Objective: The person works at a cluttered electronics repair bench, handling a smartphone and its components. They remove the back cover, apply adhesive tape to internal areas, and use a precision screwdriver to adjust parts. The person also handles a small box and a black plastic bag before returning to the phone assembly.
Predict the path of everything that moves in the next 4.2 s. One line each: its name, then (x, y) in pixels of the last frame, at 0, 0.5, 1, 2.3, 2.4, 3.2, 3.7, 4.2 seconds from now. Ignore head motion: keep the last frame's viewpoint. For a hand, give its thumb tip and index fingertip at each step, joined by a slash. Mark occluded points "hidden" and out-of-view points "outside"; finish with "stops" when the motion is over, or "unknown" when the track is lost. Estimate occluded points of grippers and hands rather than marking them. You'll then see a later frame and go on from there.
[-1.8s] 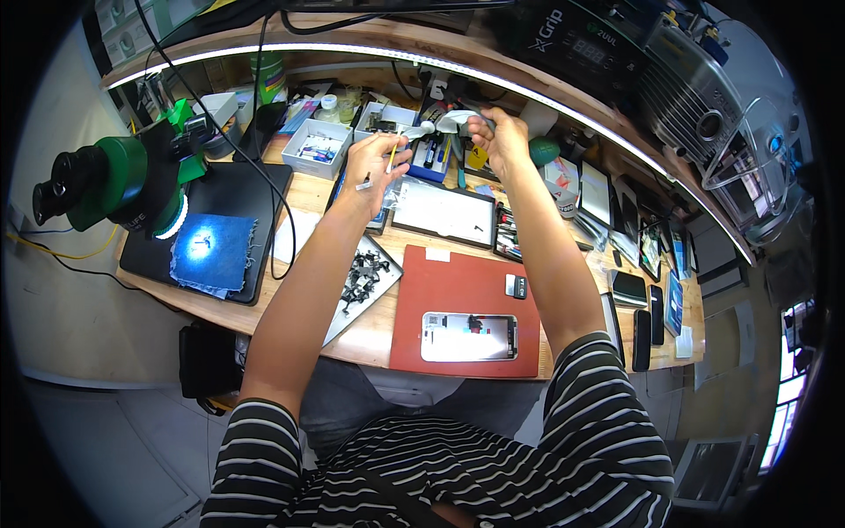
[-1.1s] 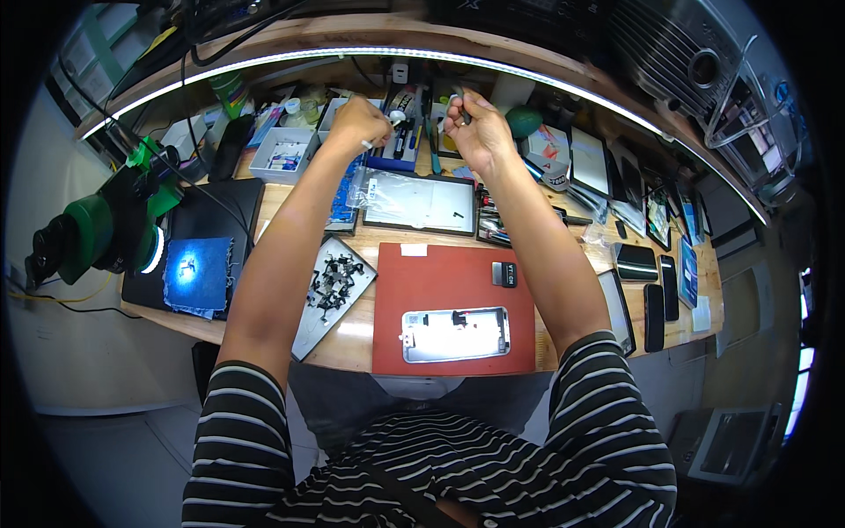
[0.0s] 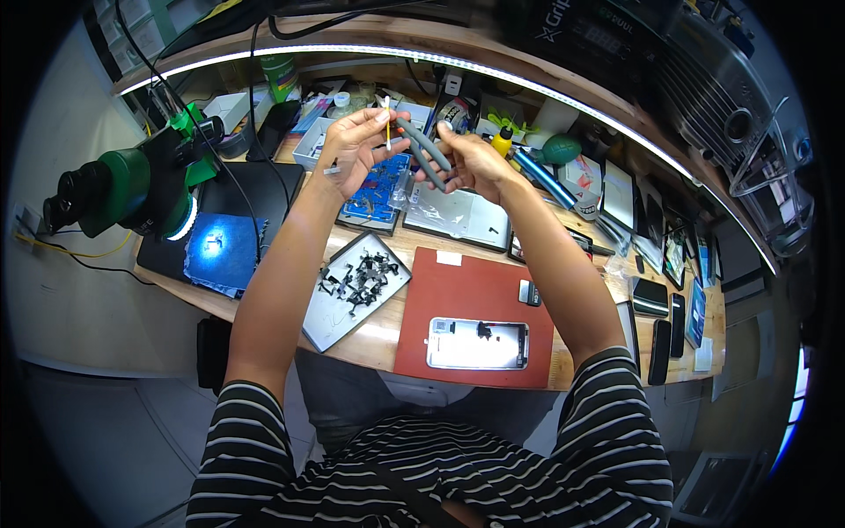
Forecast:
thin yellow tape strip: (388, 132) (314, 147) (318, 154) (315, 158) (316, 159) (314, 155) (316, 162) (305, 124)
grey-handled cutting pliers: (421, 148) (375, 141) (371, 146) (345, 144) (344, 145) (358, 142) (352, 148) (358, 155)
left hand: (381, 111)/(393, 112) (322, 122)/(326, 127) (326, 134)/(331, 137) (326, 143)/(330, 149) (327, 143)/(330, 151) (326, 134)/(332, 142) (328, 145)/(333, 152) (298, 112)/(292, 115)
right hand: (437, 122)/(416, 157) (379, 120)/(372, 153) (367, 139)/(371, 152) (339, 144)/(379, 168) (338, 145)/(377, 169) (352, 134)/(372, 164) (349, 141)/(381, 172) (348, 144)/(357, 167)

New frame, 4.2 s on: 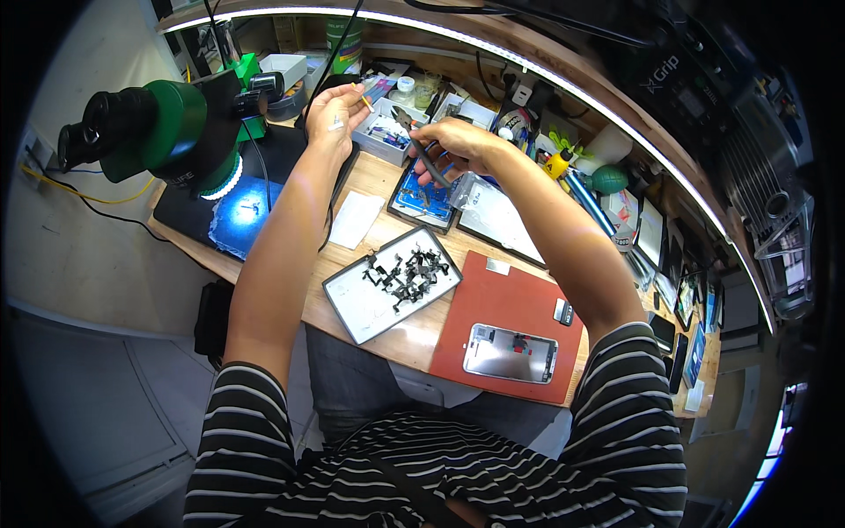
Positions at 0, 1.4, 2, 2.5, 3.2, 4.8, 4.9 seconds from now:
thin yellow tape strip: (366, 102) (374, 105) (368, 112) (370, 98) (427, 114) (513, 338) (513, 335)
grey-handled cutting pliers: (419, 145) (405, 145) (413, 152) (505, 113) hidden hidden hidden
left hand: (362, 87)/(354, 89) (364, 99)/(363, 105) (359, 102)/(355, 108) (379, 102)/(369, 94) (430, 116)/(428, 115) (511, 324)/(508, 313) (511, 321)/(507, 312)
right hand: (411, 131)/(414, 157) (392, 133)/(398, 152) (401, 138)/(407, 161) (507, 118)/(507, 129) (428, 112)/(444, 121) (530, 349)/(532, 340) (529, 347)/(531, 338)

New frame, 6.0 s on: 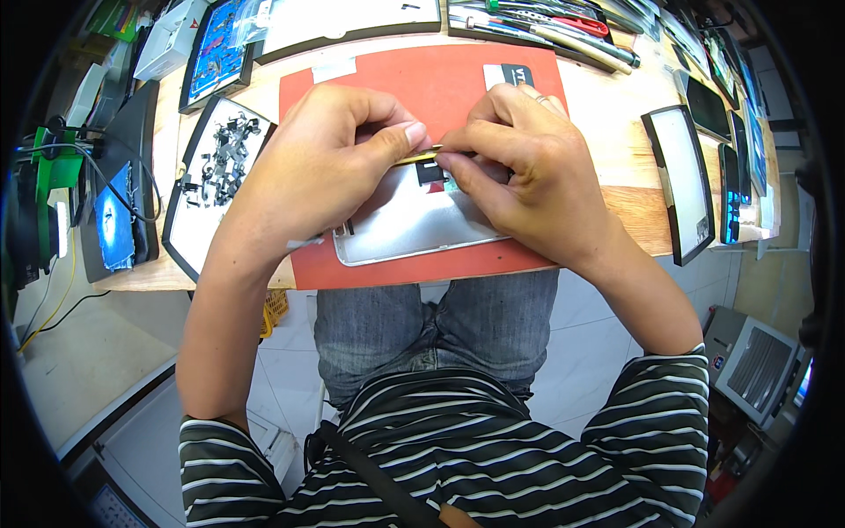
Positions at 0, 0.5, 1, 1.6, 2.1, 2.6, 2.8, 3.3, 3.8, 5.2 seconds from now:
thin yellow tape strip: (417, 157) (425, 170) (456, 201) (427, 215) (431, 214) (463, 144) (464, 143) (444, 172) (424, 159) (420, 158)
left hand: (414, 132)/(409, 155) (402, 157)/(407, 161) (417, 170)/(401, 155) (415, 147)/(391, 156) (425, 147)/(394, 173) (423, 149)/(391, 173) (428, 154)/(398, 169) (425, 157)/(397, 170) (421, 122)/(405, 159) (420, 139)/(386, 167)
right hand: (455, 164)/(452, 151) (458, 177)/(460, 164) (495, 204)/(495, 198) (468, 220)/(471, 213) (470, 220)/(472, 212) (507, 162)/(511, 147) (507, 160)/(510, 146) (486, 183)/(487, 168) (467, 167)/(464, 151) (464, 162)/(462, 152)

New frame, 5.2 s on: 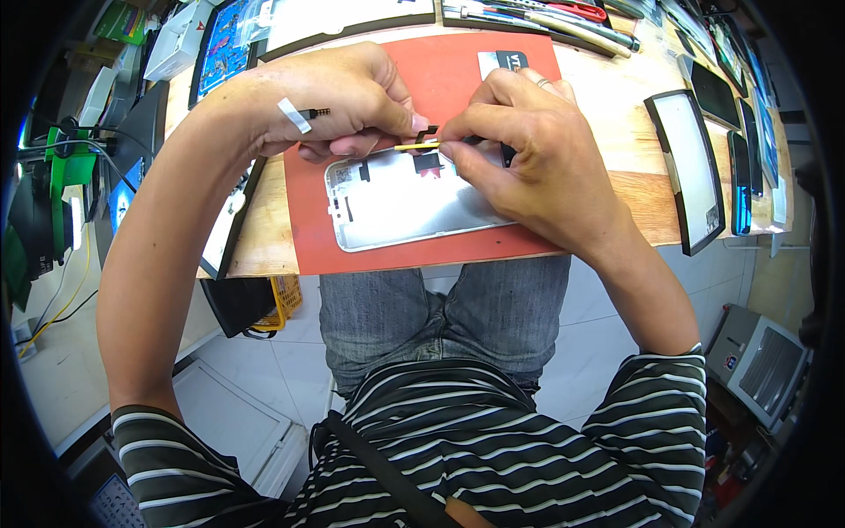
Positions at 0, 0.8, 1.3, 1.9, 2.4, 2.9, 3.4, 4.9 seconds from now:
thin yellow tape strip: (417, 145) (433, 143) (443, 139) (442, 139) (427, 144) (431, 142) (409, 146) (445, 140)
left hand: (418, 127)/(384, 154) (425, 144)/(386, 160) (424, 143)/(397, 153) (434, 140)/(408, 157) (418, 140)/(403, 155) (408, 150)/(382, 157) (420, 161)/(402, 158) (411, 155)/(407, 166)
right hand: (461, 148)/(459, 138) (458, 146)/(462, 139) (458, 151)/(459, 137) (454, 192)/(430, 158) (454, 188)/(430, 159) (460, 153)/(458, 137) (447, 145)/(449, 132) (489, 145)/(493, 133)

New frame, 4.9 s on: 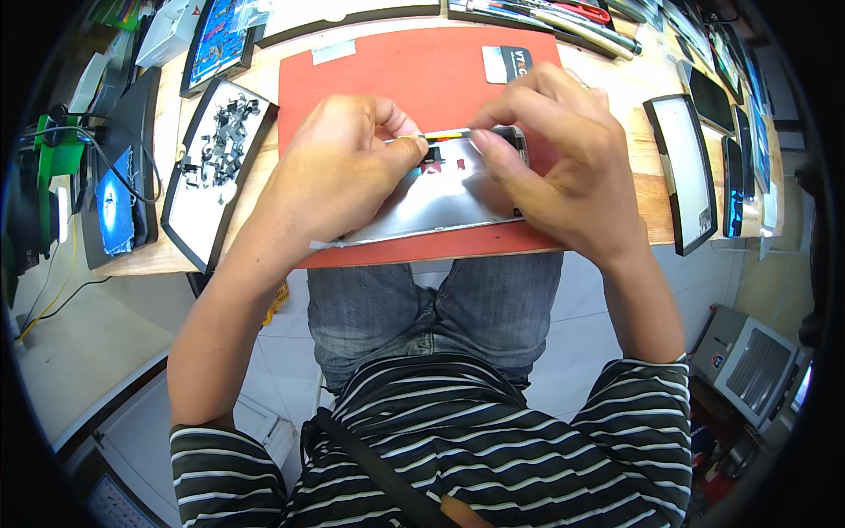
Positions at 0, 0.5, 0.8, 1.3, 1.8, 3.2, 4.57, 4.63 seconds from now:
thin yellow tape strip: (446, 133) (451, 132) (452, 133) (459, 130) (453, 130) hidden (422, 133) (422, 133)
red and green protective film strip: (445, 166) (445, 166) (444, 164) (445, 163) (448, 160) (322, 191) (323, 239) (323, 240)
left hand: (410, 147)/(405, 158) (420, 140)/(415, 153) (428, 137)/(418, 151) (422, 141)/(413, 162) (419, 140)/(411, 164) (431, 146)/(416, 151) (420, 139)/(416, 150) (421, 138)/(417, 149)
right hand: (491, 139)/(496, 127) (476, 175)/(483, 161) (483, 171)/(484, 159) (478, 166)/(492, 161) (465, 157)/(482, 156) (333, 140)/(389, 67) (444, 140)/(452, 128) (445, 141)/(453, 129)

